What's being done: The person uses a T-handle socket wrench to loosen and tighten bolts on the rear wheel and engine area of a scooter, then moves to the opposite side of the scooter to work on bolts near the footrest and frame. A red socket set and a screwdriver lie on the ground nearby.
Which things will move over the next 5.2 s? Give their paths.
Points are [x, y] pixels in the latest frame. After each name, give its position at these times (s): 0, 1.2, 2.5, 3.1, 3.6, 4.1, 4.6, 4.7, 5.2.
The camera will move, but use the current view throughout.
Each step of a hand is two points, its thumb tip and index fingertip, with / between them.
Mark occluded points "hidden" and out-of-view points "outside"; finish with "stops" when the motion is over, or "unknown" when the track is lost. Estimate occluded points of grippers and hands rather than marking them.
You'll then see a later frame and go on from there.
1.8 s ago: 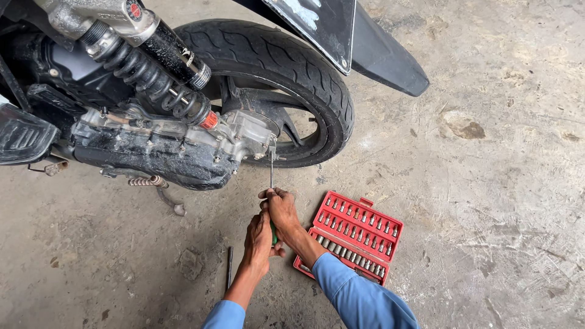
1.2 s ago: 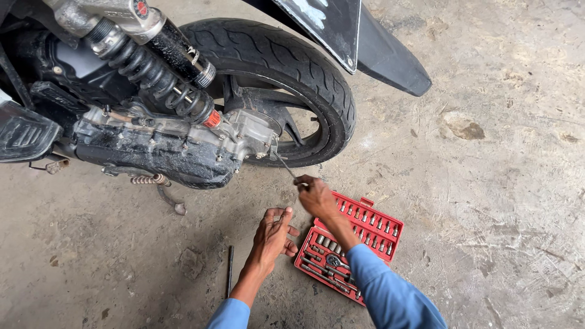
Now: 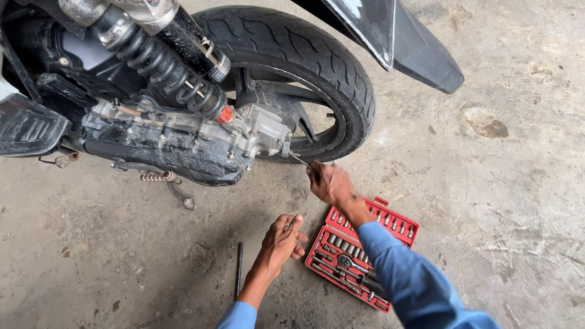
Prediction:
green-handled screwdriver: [313, 169] [306, 175] [303, 175] [305, 176] [309, 181] stops
left hand: [299, 216]/[300, 223] [284, 165]/[289, 157] [283, 166]/[290, 157] [303, 178]/[305, 176] [309, 178]/[310, 172] stops
right hand: [312, 170]/[313, 171] [303, 176]/[311, 183] [301, 179]/[313, 185] [310, 171]/[316, 170] [296, 162]/[299, 167] [297, 162]/[299, 166] [293, 160]/[290, 164] [289, 158]/[290, 167] [288, 155]/[288, 168]

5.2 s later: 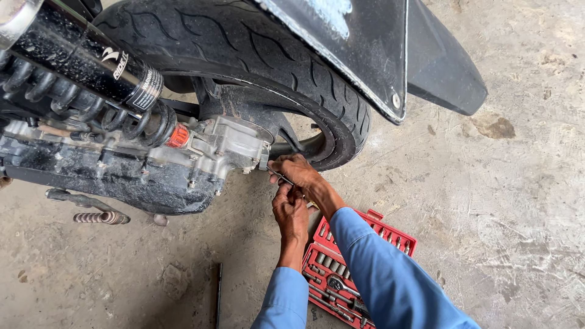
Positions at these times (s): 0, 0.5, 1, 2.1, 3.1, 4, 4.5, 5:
green-handled screwdriver: [296, 188] [294, 188] [295, 190] [294, 188] [294, 188] [309, 201] [255, 249] [261, 285]
left hand: [298, 186]/[300, 179] [299, 192]/[295, 174] [297, 187]/[298, 176] [296, 187]/[299, 178] [297, 187]/[300, 178] [313, 195]/[317, 192] [263, 242]/[253, 245] [266, 279]/[260, 281]
right hand: [271, 160]/[272, 174] [269, 157]/[272, 176] [270, 158]/[273, 176] [272, 156]/[270, 173] [269, 159]/[269, 173] [292, 183]/[298, 184] [323, 165]/[344, 151] [271, 160]/[274, 156]

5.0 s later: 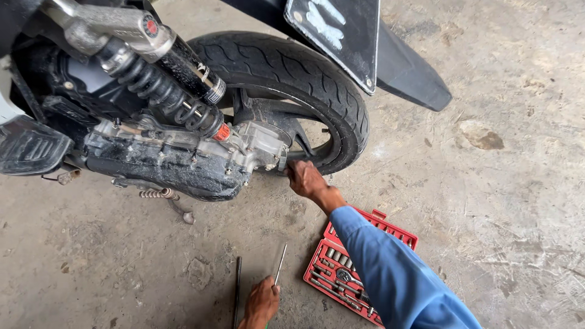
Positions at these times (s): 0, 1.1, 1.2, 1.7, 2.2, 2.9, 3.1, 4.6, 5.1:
left hand: [279, 282]/[273, 285] [284, 294]/[280, 287] [283, 287]/[278, 279] [190, 195]/[153, 183] [178, 187]/[173, 189] [207, 195]/[175, 188] [207, 194]/[176, 187] [211, 196]/[178, 182] [207, 205]/[180, 184]
right hand: [286, 169]/[288, 166] [326, 167]/[360, 142] [329, 163]/[365, 129] [334, 142]/[359, 101] [322, 121]/[353, 83] [327, 173]/[359, 154] [330, 172]/[363, 153] [238, 296]/[256, 283] [224, 296]/[232, 287]

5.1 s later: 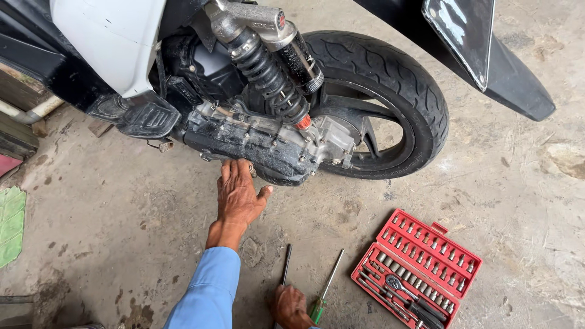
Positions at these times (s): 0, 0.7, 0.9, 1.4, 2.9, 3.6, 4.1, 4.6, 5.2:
T-handle socket wrench: [282, 291] [262, 287] [253, 262] [247, 214] [245, 208] stops
left hand: [270, 190]/[250, 167] [253, 174]/[243, 160] [235, 182]/[222, 172] [262, 292]/[235, 226] [231, 253]/[226, 258] [238, 266]/[227, 265] stops
right hand: [271, 278]/[279, 270] [253, 280]/[262, 279] [249, 259]/[249, 272] [254, 193]/[245, 211] [257, 284]/[240, 242] [201, 276]/[208, 258] stops

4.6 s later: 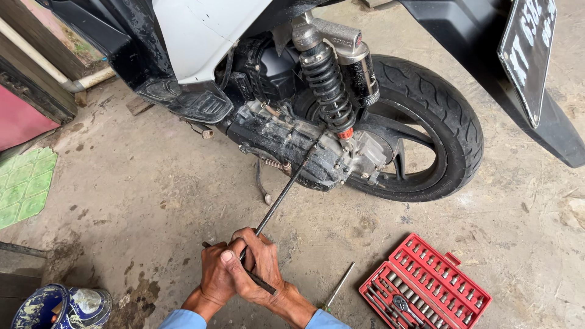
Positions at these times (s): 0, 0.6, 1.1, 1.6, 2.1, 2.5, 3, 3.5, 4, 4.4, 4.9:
T-handle socket wrench: [277, 201] [280, 203] [282, 207] [287, 205] [288, 198] [288, 202] [283, 209] [286, 208] [289, 201] [290, 196] [283, 190]
left hand: [253, 257]/[243, 253] [257, 257]/[246, 255] [269, 254]/[258, 255] [275, 247]/[266, 248] [273, 265]/[262, 253] [270, 280]/[263, 261] [281, 265]/[266, 250] [257, 256]/[283, 246] [250, 238]/[273, 255] [232, 239]/[231, 265] [235, 228]/[251, 245]
right hand: [224, 254]/[235, 243] [225, 254]/[237, 244] [233, 253]/[243, 244] [249, 276]/[262, 233] [236, 278]/[230, 253] [238, 283]/[231, 254] [259, 258]/[251, 249] [227, 252]/[250, 252] [323, 179]/[312, 190] [302, 178]/[296, 182] [290, 171]/[294, 179]

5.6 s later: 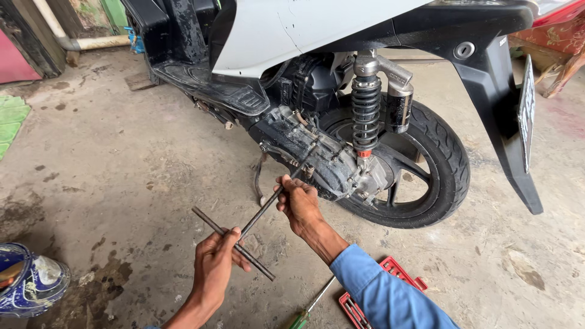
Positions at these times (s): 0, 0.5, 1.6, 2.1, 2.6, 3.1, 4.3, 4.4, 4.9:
T-handle socket wrench: [277, 195] [271, 189] [269, 192] [270, 186] [271, 186] [270, 184] [279, 188] [276, 191] [267, 190]
left hand: [236, 230]/[242, 243] [241, 220]/[235, 229] [235, 234]/[237, 224] [245, 212]/[240, 223] [248, 216]/[241, 211] [233, 208]/[216, 194] [231, 222]/[246, 225] [229, 215]/[243, 221] [226, 205]/[235, 213]
right hand: [286, 177]/[279, 183] [286, 173]/[276, 176] [289, 172]/[279, 172] [287, 169]/[279, 171] [211, 176]/[209, 201] [193, 167]/[207, 192] [225, 188]/[232, 191] [251, 180]/[254, 179] [278, 175]/[272, 181]

